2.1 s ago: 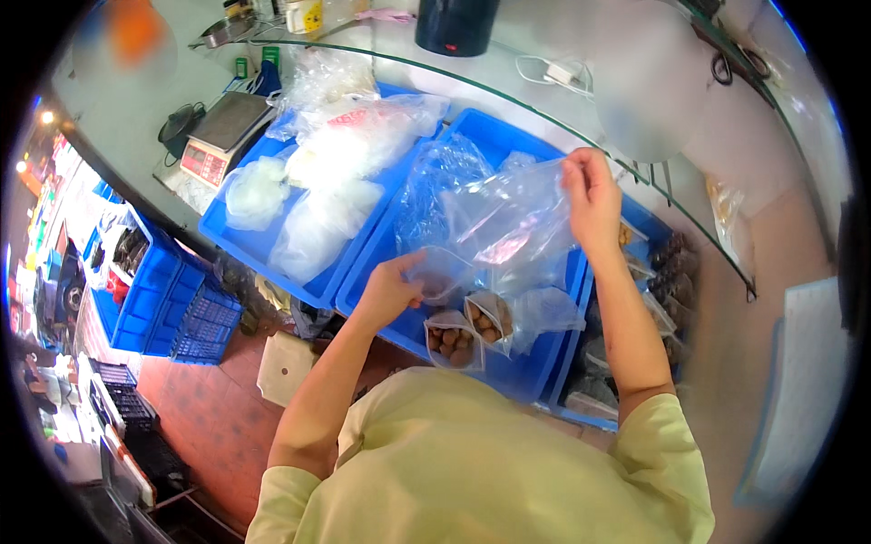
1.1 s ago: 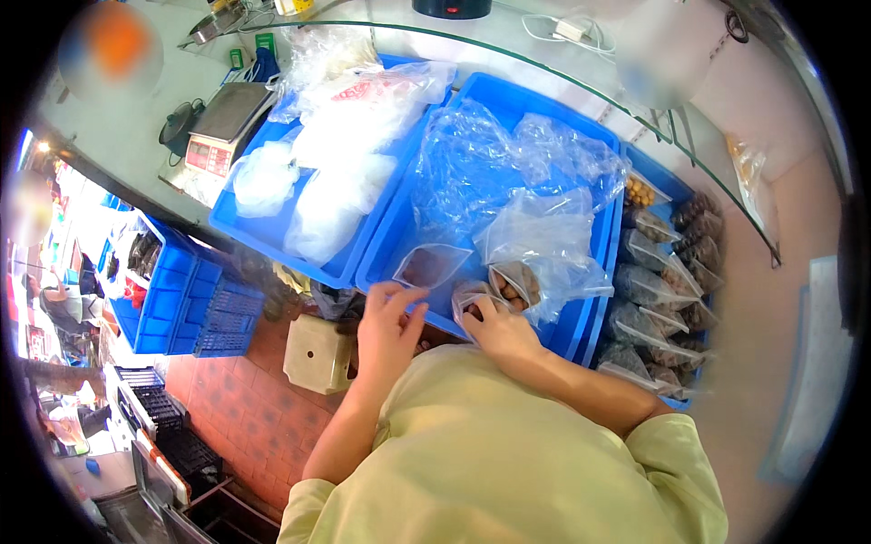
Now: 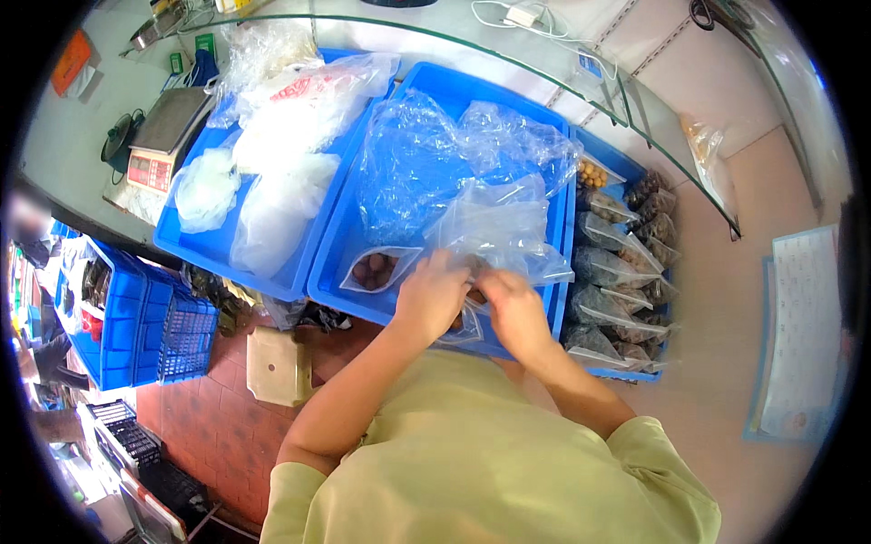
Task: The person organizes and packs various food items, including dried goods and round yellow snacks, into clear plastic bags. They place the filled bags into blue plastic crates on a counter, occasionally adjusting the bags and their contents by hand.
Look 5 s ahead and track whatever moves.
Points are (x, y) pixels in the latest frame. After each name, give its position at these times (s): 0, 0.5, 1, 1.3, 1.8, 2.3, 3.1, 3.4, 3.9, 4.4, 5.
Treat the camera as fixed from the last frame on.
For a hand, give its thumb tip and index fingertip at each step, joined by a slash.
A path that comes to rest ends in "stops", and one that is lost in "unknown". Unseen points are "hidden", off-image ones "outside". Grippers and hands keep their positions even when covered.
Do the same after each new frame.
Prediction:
clear zip bag of brown nuts: (377, 269) (377, 269) (380, 270) (387, 265) (377, 264) (386, 264) (396, 258) (396, 258) (396, 258) (398, 255) (400, 249)
clear zip bag of brown nuts: (460, 324) (460, 324) (460, 324) (460, 324) (460, 324) (431, 307) (424, 306) (441, 300) (445, 295) (450, 302) (457, 311)
left hand: (458, 287)/(467, 272) (452, 288)/(464, 259) (360, 297)/(357, 283) (374, 290)/(365, 265) (364, 287)/(359, 251) (380, 298)/(377, 271) (432, 313)/(417, 280) (454, 309)/(432, 271) (442, 312)/(426, 276) (417, 263)/(414, 255) (392, 271)/(380, 237)
right hand: (489, 297)/(477, 281) (466, 291)/(459, 276) (472, 299)/(458, 276) (474, 296)/(465, 277) (398, 275)/(377, 260) (452, 332)/(435, 315) (442, 308)/(421, 283) (455, 313)/(434, 293) (461, 315)/(443, 304) (456, 295)/(449, 290) (409, 267)/(393, 249)

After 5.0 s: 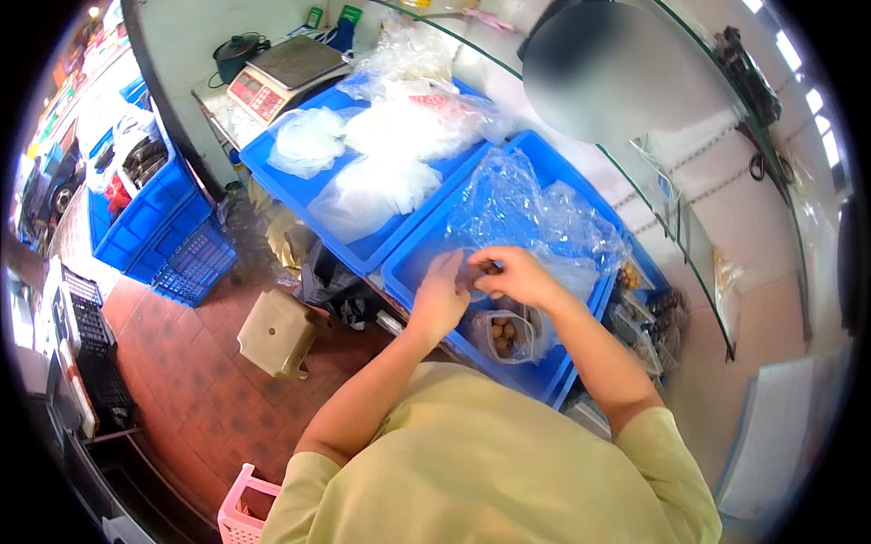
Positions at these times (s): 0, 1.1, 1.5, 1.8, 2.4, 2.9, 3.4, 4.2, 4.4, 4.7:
clear zip bag of brown nuts: (471, 271) (462, 280) (463, 280) (466, 280) (470, 283) (470, 283) (466, 283) (470, 290) stops
clear zip bag of brown nuts: (504, 336) (480, 330) (485, 332) (499, 336) (502, 344) (486, 347) stops
left hand: (459, 285)/(460, 253) (433, 306)/(435, 291) (439, 304)/(440, 287) (444, 297)/(448, 274) (495, 348)/(498, 335) (509, 330)/(513, 321) (444, 306)/(451, 293) (444, 297)/(449, 290) (439, 298)/(445, 286) (445, 313)/(451, 291)
right hand: (478, 285)/(470, 266) (497, 341)/(484, 327) (500, 352)/(488, 346) (506, 330)/(495, 321) (543, 331)/(549, 312) (526, 324)/(523, 316) (513, 318)/(506, 309) (509, 321)/(503, 308) (517, 323)/(511, 308) (518, 330)/(512, 313)

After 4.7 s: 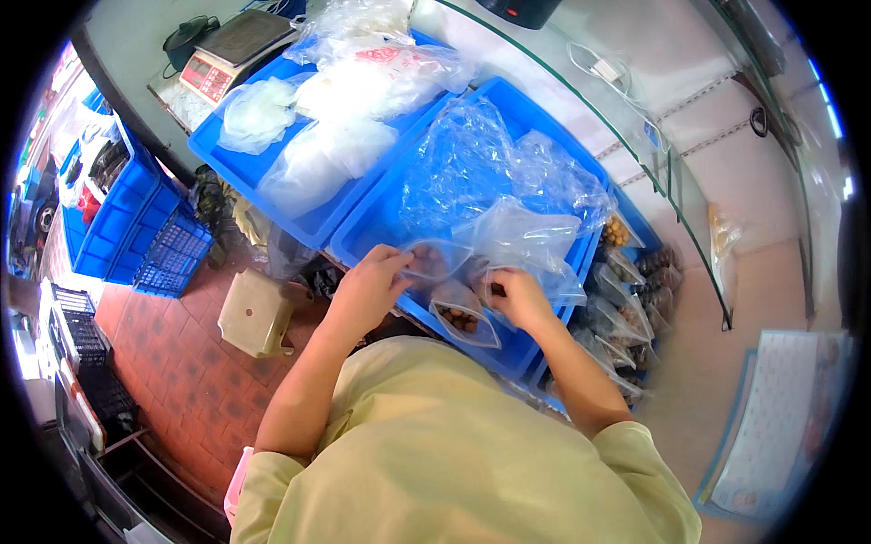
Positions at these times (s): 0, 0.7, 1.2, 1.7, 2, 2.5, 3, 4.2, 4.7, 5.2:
clear zip bag of brown nuts: (430, 260) (432, 255) (431, 261) (431, 257) (422, 263) (436, 257) (430, 257) (409, 231) (429, 248) (420, 247)
clear zip bag of brown nuts: (460, 316) (460, 316) (460, 316) (460, 316) (460, 316) (444, 311) (441, 303) (453, 304) (453, 304) (475, 303)
clear zip bag of light brown nuts: (490, 283) (501, 287) (491, 285) (493, 288) (494, 287) (496, 285) (496, 285) (483, 275) (490, 280) (513, 267)
left hand: (405, 286)/(411, 260) (404, 274)/(409, 260) (403, 274)/(404, 270) (404, 273)/(408, 258) (402, 271)/(411, 248) (404, 274)/(412, 255) (396, 273)/(404, 256) (366, 220)/(368, 214) (400, 276)/(414, 253) (484, 290)/(486, 288)
right hand: (493, 299)/(485, 280) (522, 276)/(516, 269) (499, 300)/(486, 284) (509, 295)/(500, 278) (444, 261)/(432, 245) (447, 313)/(442, 301) (448, 312)/(438, 297) (502, 299)/(497, 288) (505, 295)/(508, 293) (535, 268)/(537, 272)

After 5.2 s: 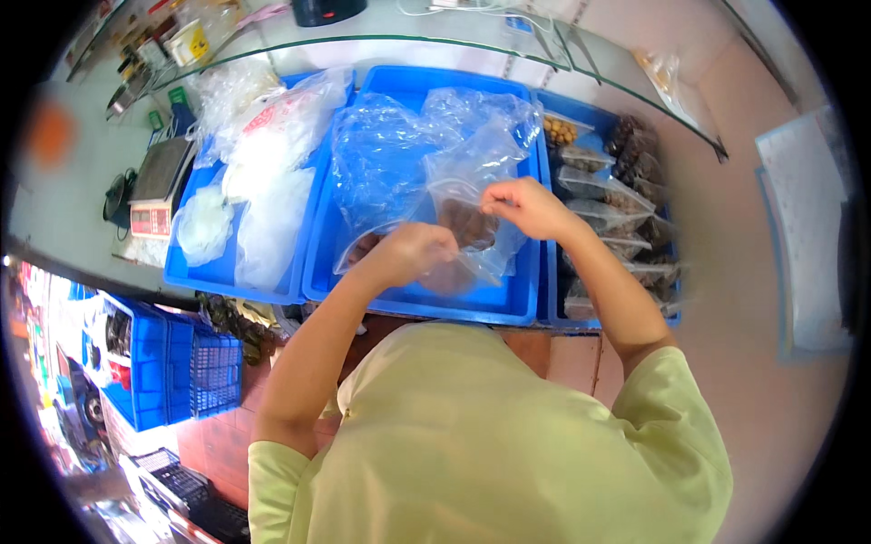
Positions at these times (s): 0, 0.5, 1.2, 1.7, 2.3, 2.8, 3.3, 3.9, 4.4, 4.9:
clear zip bag of brown nuts: (448, 273) (454, 290) (447, 286) (447, 279) (467, 279) (467, 284) (458, 283) stops
clear zip bag of light brown nuts: (467, 222) (463, 242) stops
left hand: (449, 258)/(451, 254) (444, 307)/(444, 287) (430, 304)/(433, 287) (445, 310)/(448, 299) (359, 298)/(350, 287) (350, 298)/(344, 286) (358, 267)/(358, 257) (368, 269)/(359, 252) (348, 281)/(347, 273) (320, 275)/(314, 255)
right hand: (484, 211)/(490, 213) (492, 243)/(489, 236) (475, 271)/(469, 260) (461, 294)/(455, 286) (474, 304)/(464, 278) (465, 299)/(460, 298) (464, 298)/(459, 297) (379, 245)/(362, 234) (420, 231)/(409, 221) (397, 233)/(399, 232)

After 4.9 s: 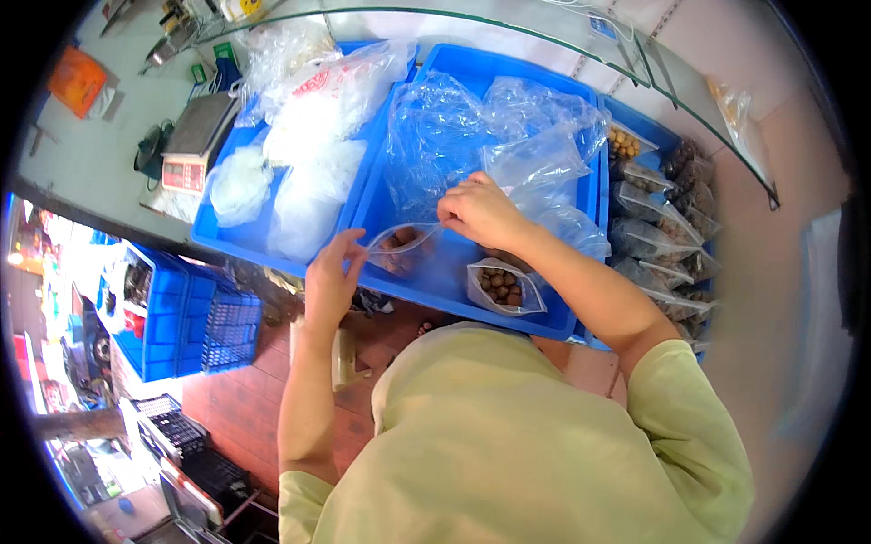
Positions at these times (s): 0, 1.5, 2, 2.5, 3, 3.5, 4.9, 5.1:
clear zip bag of brown nuts: (401, 248) (406, 250) (413, 157) (608, 3) (736, 181) (670, 194) hidden hidden
left hand: (361, 256)/(357, 234) (372, 254)/(369, 246) (317, 147)/(312, 143) (584, 77)/(560, 24) (697, 174)/(671, 152) (582, 167)/(569, 159) unknown
right hand: (448, 224)/(450, 223) (425, 228)/(423, 227) (466, 109)/(470, 103) outside (760, 135)/(756, 135) (681, 191)/(678, 191) (732, 205)/(727, 195) (775, 230)/(734, 152)

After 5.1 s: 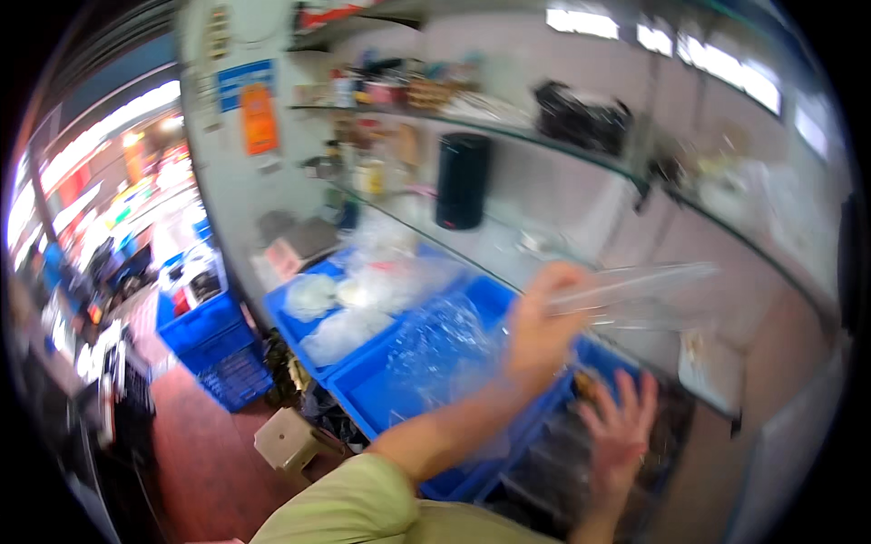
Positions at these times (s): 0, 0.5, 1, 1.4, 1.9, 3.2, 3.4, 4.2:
clear zip bag of light brown nuts: (453, 423) (453, 423) (453, 423) (453, 423) (453, 423) (462, 416) (475, 401) (473, 374)
flat clear zip bag: (633, 295) (400, 385) (320, 428) (326, 434) (310, 413) hidden hidden (423, 369)
left hand: (598, 299)/(595, 278) (342, 364)/(342, 348) (285, 431)/(291, 430) (289, 450)/(291, 450) (283, 401)/(278, 409) (457, 401)/(463, 394) (467, 373)/(471, 370) (406, 371)/(416, 369)
right hand: (642, 437)/(643, 379) (443, 394)/(437, 387) (340, 408)/(339, 404) (284, 439)/(295, 441) (298, 436)/(305, 443) (475, 418)/(485, 415) (470, 423)/(500, 416) (476, 394)/(476, 365)

